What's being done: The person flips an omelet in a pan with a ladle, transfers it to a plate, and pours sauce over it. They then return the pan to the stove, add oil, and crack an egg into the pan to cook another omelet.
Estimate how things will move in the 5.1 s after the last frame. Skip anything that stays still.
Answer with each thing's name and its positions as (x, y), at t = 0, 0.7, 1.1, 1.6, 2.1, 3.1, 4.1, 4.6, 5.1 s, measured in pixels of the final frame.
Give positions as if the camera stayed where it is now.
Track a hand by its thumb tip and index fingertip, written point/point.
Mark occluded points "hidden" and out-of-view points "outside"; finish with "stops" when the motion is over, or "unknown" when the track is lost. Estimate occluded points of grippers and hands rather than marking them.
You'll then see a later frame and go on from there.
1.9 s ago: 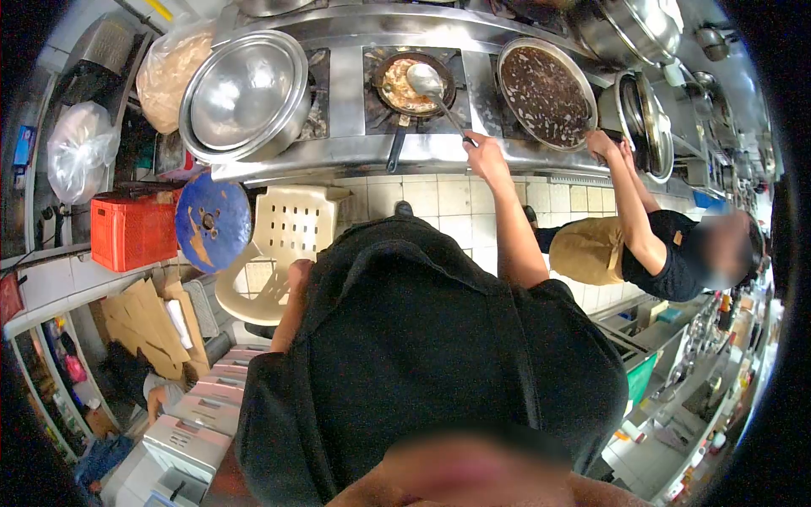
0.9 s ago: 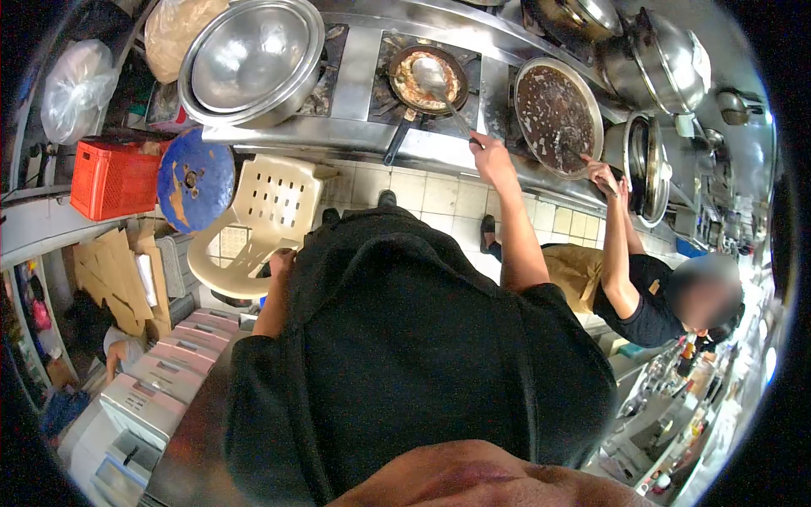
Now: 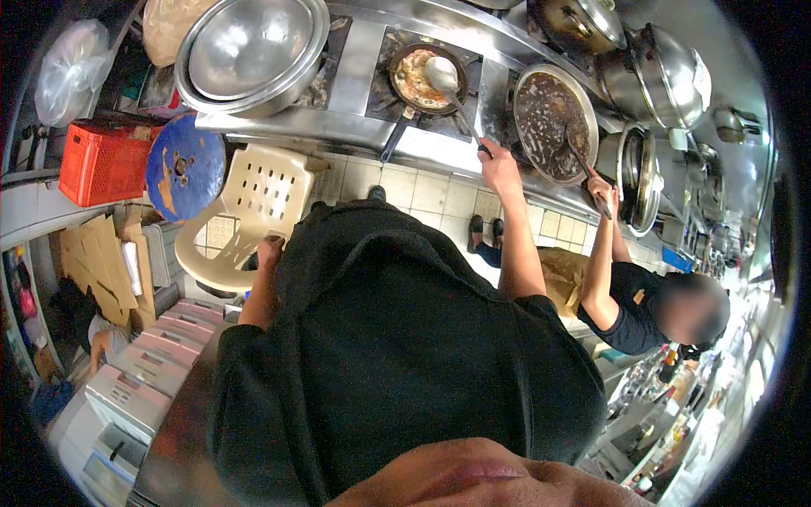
metal ladle with black handle: (459, 105) (460, 120) (455, 108) (455, 100) (448, 99) (466, 116) (478, 117) (485, 103) (508, 118)
left hand: (282, 238)/(279, 238) (282, 239)/(279, 238) (280, 233)/(279, 237) (284, 235)/(281, 235) (285, 236)/(282, 237) (378, 89)/(371, 85) (395, 65)/(389, 66) (416, 46)/(410, 45) (460, 63)/(453, 59)
right hand: (482, 153)/(485, 139) (489, 168)/(491, 152) (481, 155)/(482, 140) (477, 143)/(477, 131) (472, 138)/(472, 126) (486, 172)/(487, 159) (497, 173)/(498, 160) (506, 156)/(508, 142) (518, 172)/(522, 161)

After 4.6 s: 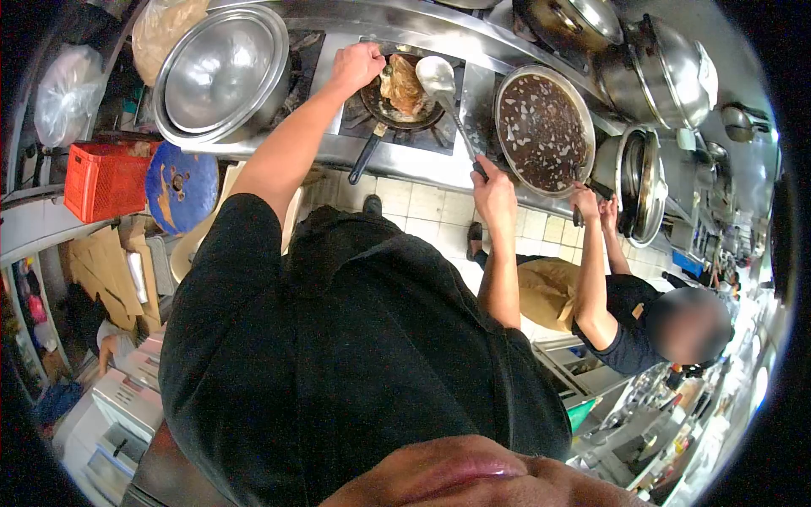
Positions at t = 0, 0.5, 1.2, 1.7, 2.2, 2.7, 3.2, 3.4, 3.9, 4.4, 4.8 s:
metal ladle with black handle: (454, 117) (481, 130) (484, 128) (422, 120) (409, 108) (407, 110) (399, 122) (406, 120) (406, 134) stops
golden-brown omelet: (403, 85) (402, 96) (408, 102) (400, 92) stops
left hand: (381, 59)/(376, 58) (431, 73)/(424, 69) (436, 85)/(431, 80) (308, 161)/(305, 160) (265, 254)/(264, 253) (265, 261)/(266, 260) (265, 253)/(266, 254) stops
right hand: (477, 174)/(481, 158) (493, 190)/(498, 177) (493, 197)/(499, 184) (452, 175)/(456, 159) (447, 151)/(445, 138) (442, 156)/(446, 139) (432, 169)/(433, 155) (443, 168)/(445, 152) (444, 184)/(443, 165) stops

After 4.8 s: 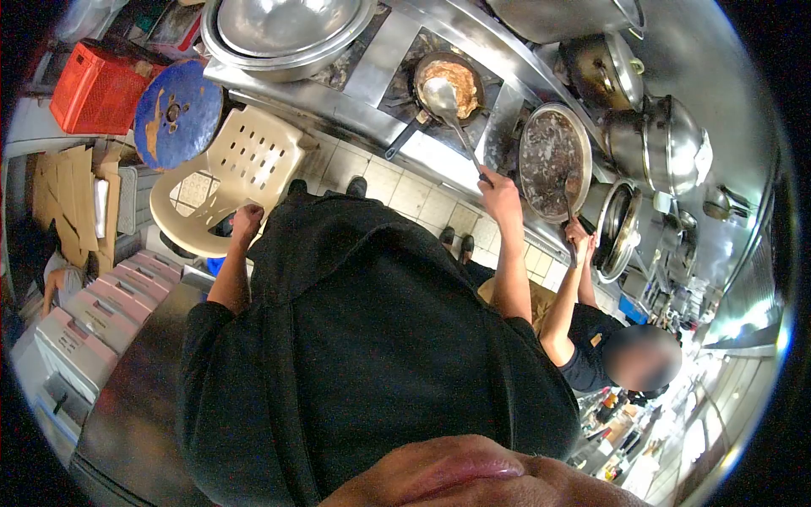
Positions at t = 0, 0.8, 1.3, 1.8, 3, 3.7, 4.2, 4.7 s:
metal ladle with black handle: (457, 128) (461, 113) (472, 109) (471, 111) (464, 132) (459, 129) (469, 134) (477, 125)
right hand: (482, 183)/(484, 167) (489, 161)/(487, 154) (493, 151)/(494, 138) (487, 156)/(491, 144) (495, 191)/(491, 170) (487, 186)/(489, 170) (491, 186)/(490, 171) (496, 178)/(498, 165)

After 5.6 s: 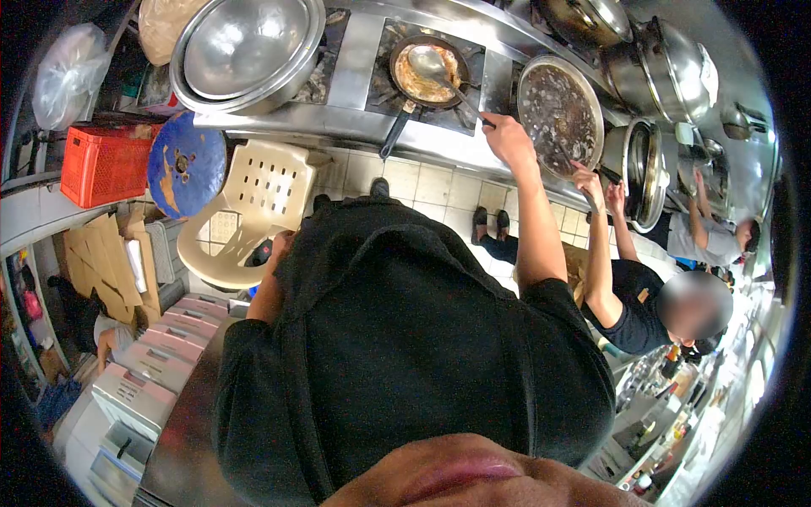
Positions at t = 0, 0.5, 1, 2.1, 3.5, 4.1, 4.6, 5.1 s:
metal ladle with black handle: (452, 87) (440, 102) (447, 108) (468, 111) (463, 99) (455, 92) (454, 90) (467, 101)
right hand: (487, 126)/(482, 116) (475, 152)/(475, 135) (479, 161)/(478, 148) (487, 171)/(489, 156) (487, 141)/(488, 127) (485, 138)/(484, 124) (484, 142)/(481, 124) (486, 164)/(487, 151)

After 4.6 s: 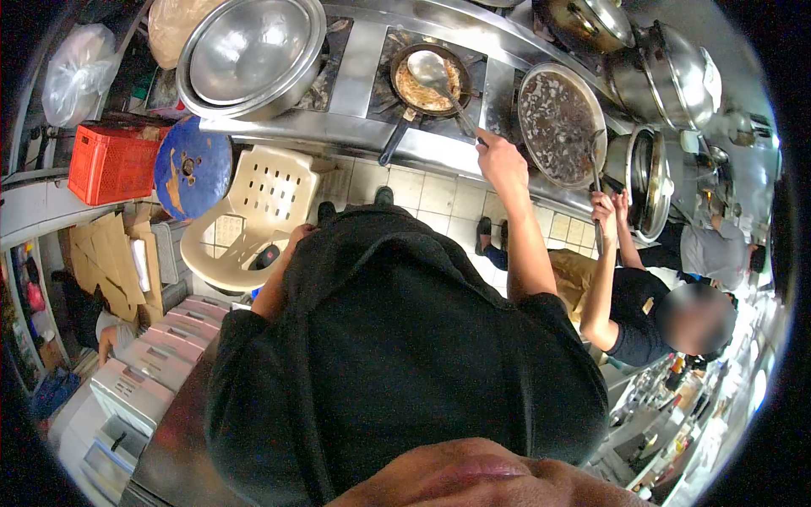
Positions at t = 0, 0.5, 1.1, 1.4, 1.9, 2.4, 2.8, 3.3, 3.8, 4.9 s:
metal ladle with black handle: (451, 98) (465, 108) (520, 115) (524, 109) (488, 117) (493, 120) (499, 121) (474, 111) (472, 105) (457, 104)
golden-brown omelet: (426, 82) (426, 82) (426, 81) (424, 79) (423, 67) (424, 72) (458, 66) (421, 78) stops
left hand: (320, 229)/(316, 229) (387, 108)/(383, 103) (476, 97)/(476, 95) (472, 89)/(471, 90) (428, 38)/(425, 35) (443, 45)/(440, 42) (444, 33)/(442, 31) (394, 64)/(392, 62) (389, 65)/(386, 59) (309, 209)/(308, 205)
right hand: (481, 149)/(479, 131) (484, 171)/(485, 158) (521, 192)/(528, 178) (524, 184)/(530, 173) (499, 183)/(502, 170) (501, 183)/(504, 172) (504, 185)/(508, 174) (491, 175)/(494, 160) (497, 158)/(497, 144) (488, 151)/(488, 137)

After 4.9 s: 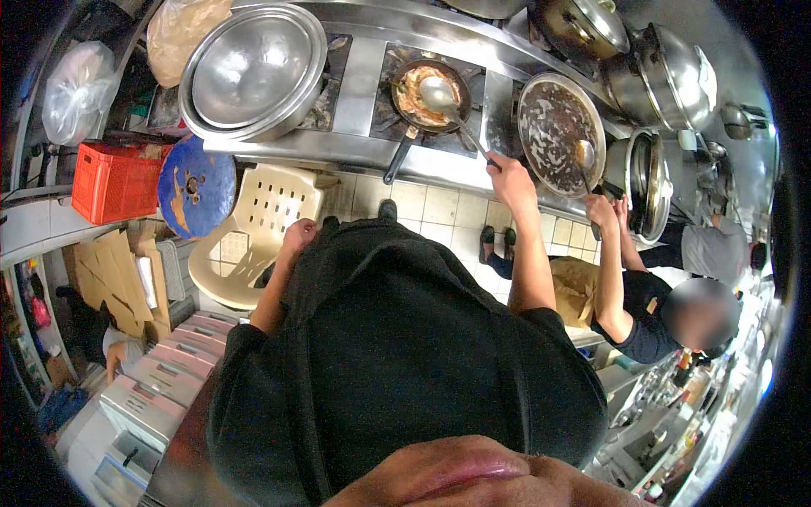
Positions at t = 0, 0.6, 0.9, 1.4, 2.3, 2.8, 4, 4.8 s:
metal ladle with black handle: (459, 122) (463, 123) (473, 128) (478, 148) (457, 127) (464, 127) (449, 121) (460, 117)
left hand: (315, 228)/(314, 223) (355, 162)/(353, 157) (385, 123)/(384, 120) (376, 131)/(377, 129) (362, 157)/(361, 156) (387, 128)/(385, 126) (375, 127)/(374, 127) (394, 88)/(384, 82)
right hand: (491, 168)/(490, 154) (485, 174)/(483, 160) (490, 184)/(490, 168) (480, 204)/(483, 188) (461, 184)/(468, 171) (468, 180)/(472, 165) (471, 167)/(471, 154) (484, 163)/(483, 151)

